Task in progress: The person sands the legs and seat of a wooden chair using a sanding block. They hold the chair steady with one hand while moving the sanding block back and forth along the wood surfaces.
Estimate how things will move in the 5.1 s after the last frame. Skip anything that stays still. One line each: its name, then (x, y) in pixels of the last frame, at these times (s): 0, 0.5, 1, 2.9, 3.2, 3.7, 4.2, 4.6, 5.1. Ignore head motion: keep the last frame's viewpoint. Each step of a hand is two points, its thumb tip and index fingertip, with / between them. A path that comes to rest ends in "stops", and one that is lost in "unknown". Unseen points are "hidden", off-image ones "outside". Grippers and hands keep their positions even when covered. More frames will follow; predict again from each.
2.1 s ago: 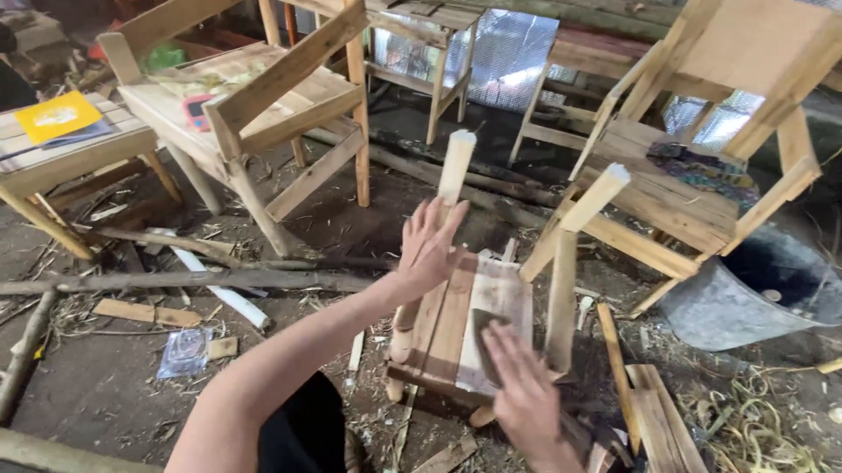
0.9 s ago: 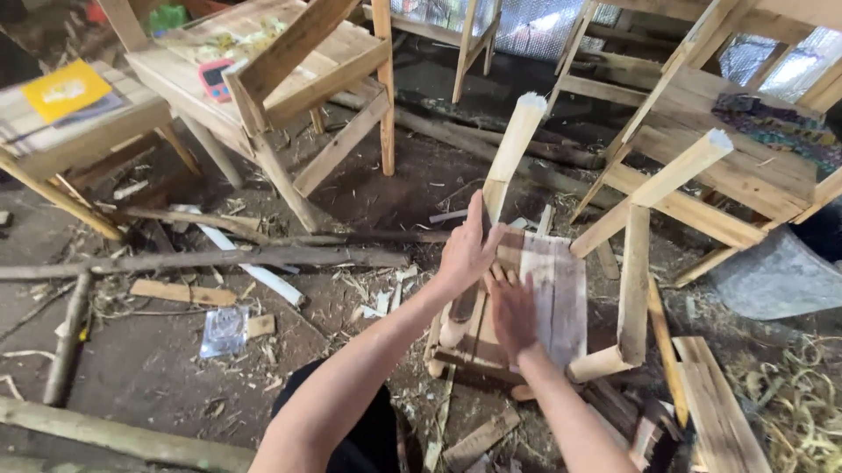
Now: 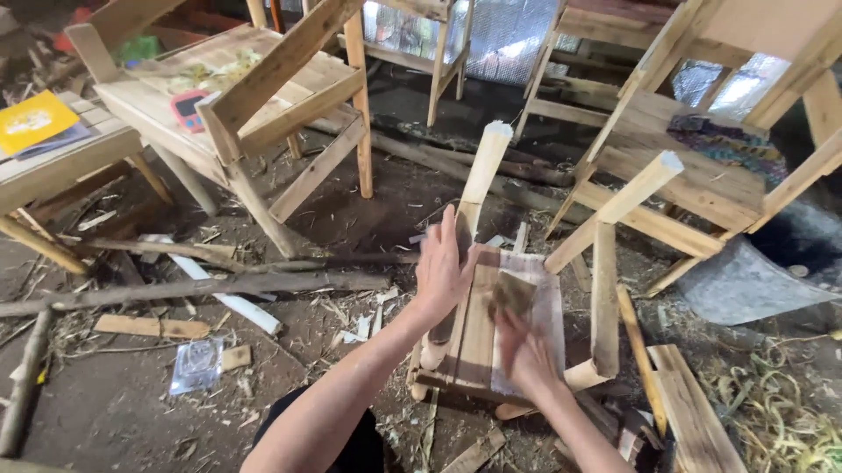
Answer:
brown sandpaper pad: (510, 296) (519, 287) (538, 303) (544, 280) (555, 325) (550, 287) (548, 280) (549, 279) (548, 289)
left hand: (475, 246)/(449, 207) (499, 319)/(526, 290) (525, 332)/(548, 318) (534, 302)/(552, 293) (572, 334)/(574, 321) (538, 298)/(557, 293) (532, 293)/(546, 283) (543, 298)/(551, 289) (545, 308)/(555, 297)
right hand: (513, 338)/(500, 300) (669, 349)/(659, 325) (602, 343)/(631, 303) (608, 346)/(630, 308) (613, 346)/(636, 307) (613, 350)/(635, 311) (610, 350)/(630, 314) stops

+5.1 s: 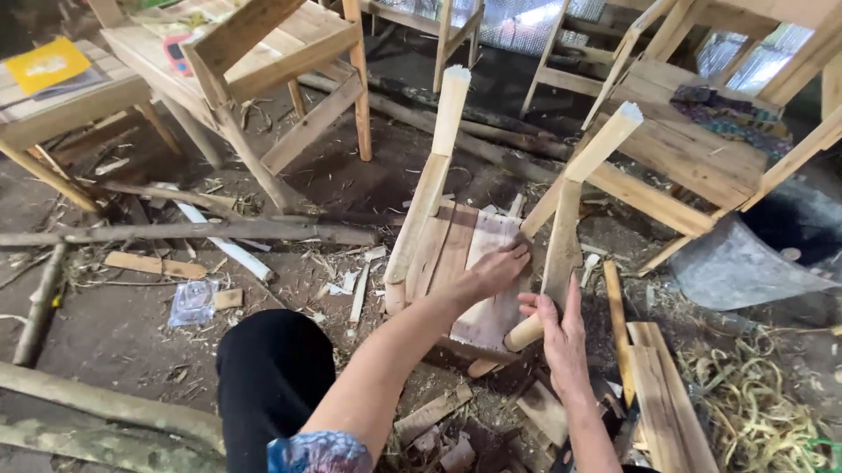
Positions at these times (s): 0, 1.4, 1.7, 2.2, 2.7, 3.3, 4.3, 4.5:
brown sandpaper pad: (520, 250) (484, 356) (498, 263) (494, 307) (483, 293) (487, 261) (476, 300) (480, 301)
left hand: (514, 268)/(526, 258) (466, 350)/(496, 356) (493, 285)/(505, 289) (485, 314)/(484, 306) (482, 307)/(493, 291) (477, 280)/(489, 259) (481, 344)/(493, 308) (480, 357)/(495, 305)
right hand: (544, 296)/(574, 270) (552, 289)/(573, 267) (552, 292)/(569, 268) (555, 291)/(568, 266) (553, 292)/(568, 268) (552, 295)/(550, 275) (550, 295)/(550, 279) (552, 296)/(559, 276)

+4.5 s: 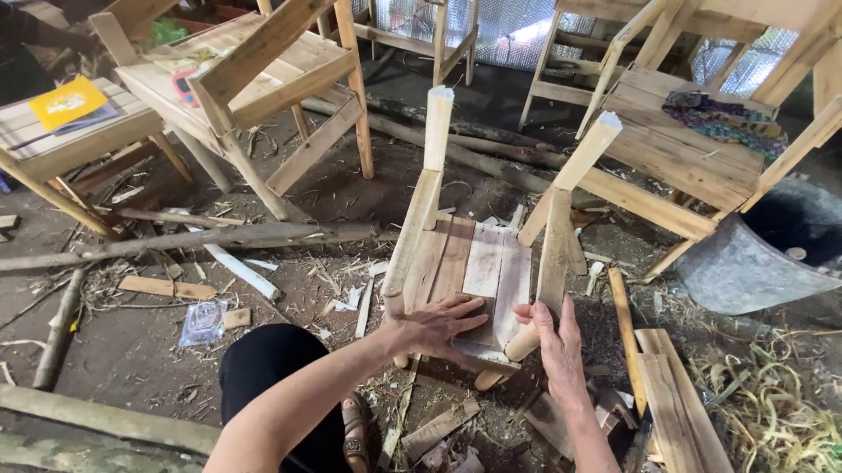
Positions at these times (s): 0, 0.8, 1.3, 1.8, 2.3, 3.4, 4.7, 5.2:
brown sandpaper pad: (471, 314) (476, 325) (465, 331) (465, 332) (458, 327) (456, 346) (463, 302) (465, 332)
left hand: (471, 370)/(487, 319) (451, 337)/(488, 294) (472, 335)/(457, 316) (472, 329)/(464, 321) (452, 319)/(464, 308) (433, 322)/(436, 319) (420, 343)/(419, 352) (421, 343)/(419, 352)
right hand: (537, 306)/(546, 288) (536, 307)/(543, 290) (535, 305)/(534, 296) (530, 307)/(524, 306) (525, 310)/(514, 318) (489, 361)/(466, 339) (467, 321)/(462, 298) (462, 344)/(462, 316)

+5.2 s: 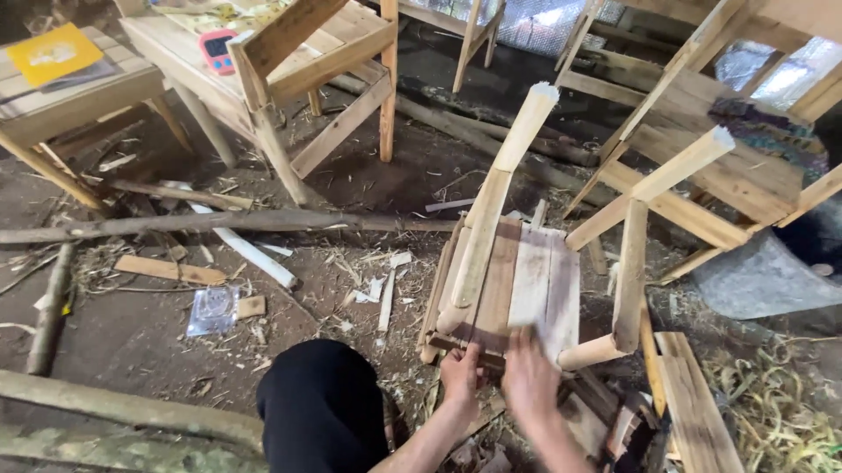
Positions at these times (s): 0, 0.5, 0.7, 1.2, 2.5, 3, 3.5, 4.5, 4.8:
brown sandpaper pad: (522, 338) (515, 344) (512, 310) (501, 265) (505, 244) (516, 227) stops
left hand: (475, 347)/(473, 357) (474, 343)/(474, 354) (470, 340)/(479, 350) (465, 335)/(476, 346) (468, 324)/(474, 347) (467, 327)/(473, 347) stops
right hand: (519, 349)/(520, 321) (521, 364)/(514, 343) (522, 329)/(511, 314) (487, 281)/(476, 269) (497, 266)/(494, 239) (503, 237)/(507, 231) (510, 235)/(502, 238) (514, 247)/(511, 236) (509, 243)/(510, 256)

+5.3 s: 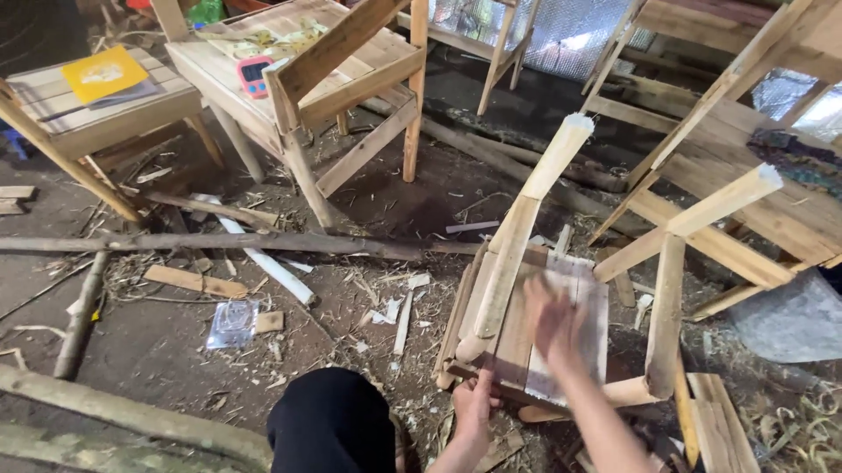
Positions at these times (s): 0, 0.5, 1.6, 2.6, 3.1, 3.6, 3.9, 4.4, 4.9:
brown sandpaper pad: (534, 286) (527, 310) (521, 361) (517, 374) (539, 305) (539, 359) (530, 352) (548, 385) (574, 442)
left hand: (487, 369)/(491, 384) (485, 369)/(489, 384) (488, 370)/(491, 383) (484, 364)/(487, 379) (488, 368)/(491, 381) (487, 365)/(488, 382) (511, 379)/(520, 402) (522, 378)/(533, 393) outside/(560, 456)
right hand: (521, 305)/(530, 280) (519, 321)/(522, 308) (522, 381)/(512, 350) (521, 402)/(510, 377) (518, 321)/(525, 303) (541, 393)/(536, 368) (535, 379)/(532, 357) (570, 373)/(563, 369) (577, 429)/(577, 431)

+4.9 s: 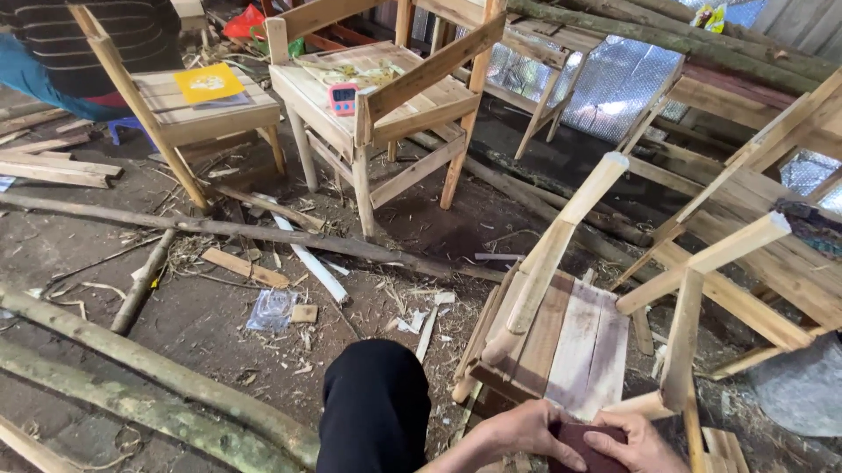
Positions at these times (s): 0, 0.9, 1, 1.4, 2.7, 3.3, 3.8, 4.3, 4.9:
brown sandpaper pad: (588, 447) (575, 392) (577, 398) (577, 366) (586, 367) (615, 354) (604, 322) (605, 310) (595, 300)
left hand: (575, 468)/(574, 451) (574, 435)/(573, 397) (547, 422)/(584, 413) (563, 348)/(591, 352) (567, 388)/(616, 388) (607, 382)/(641, 369) (595, 337)/(613, 323) (604, 325)/(614, 315) (588, 321)/(608, 292)
right hand: (591, 442)/(591, 446) (659, 388)/(664, 352) (652, 394)/(666, 355) (689, 383)/(713, 361) (692, 384)/(685, 364) (687, 382)/(689, 375) (689, 382)/(683, 369) (686, 383)/(691, 376) (686, 380)/(646, 379)

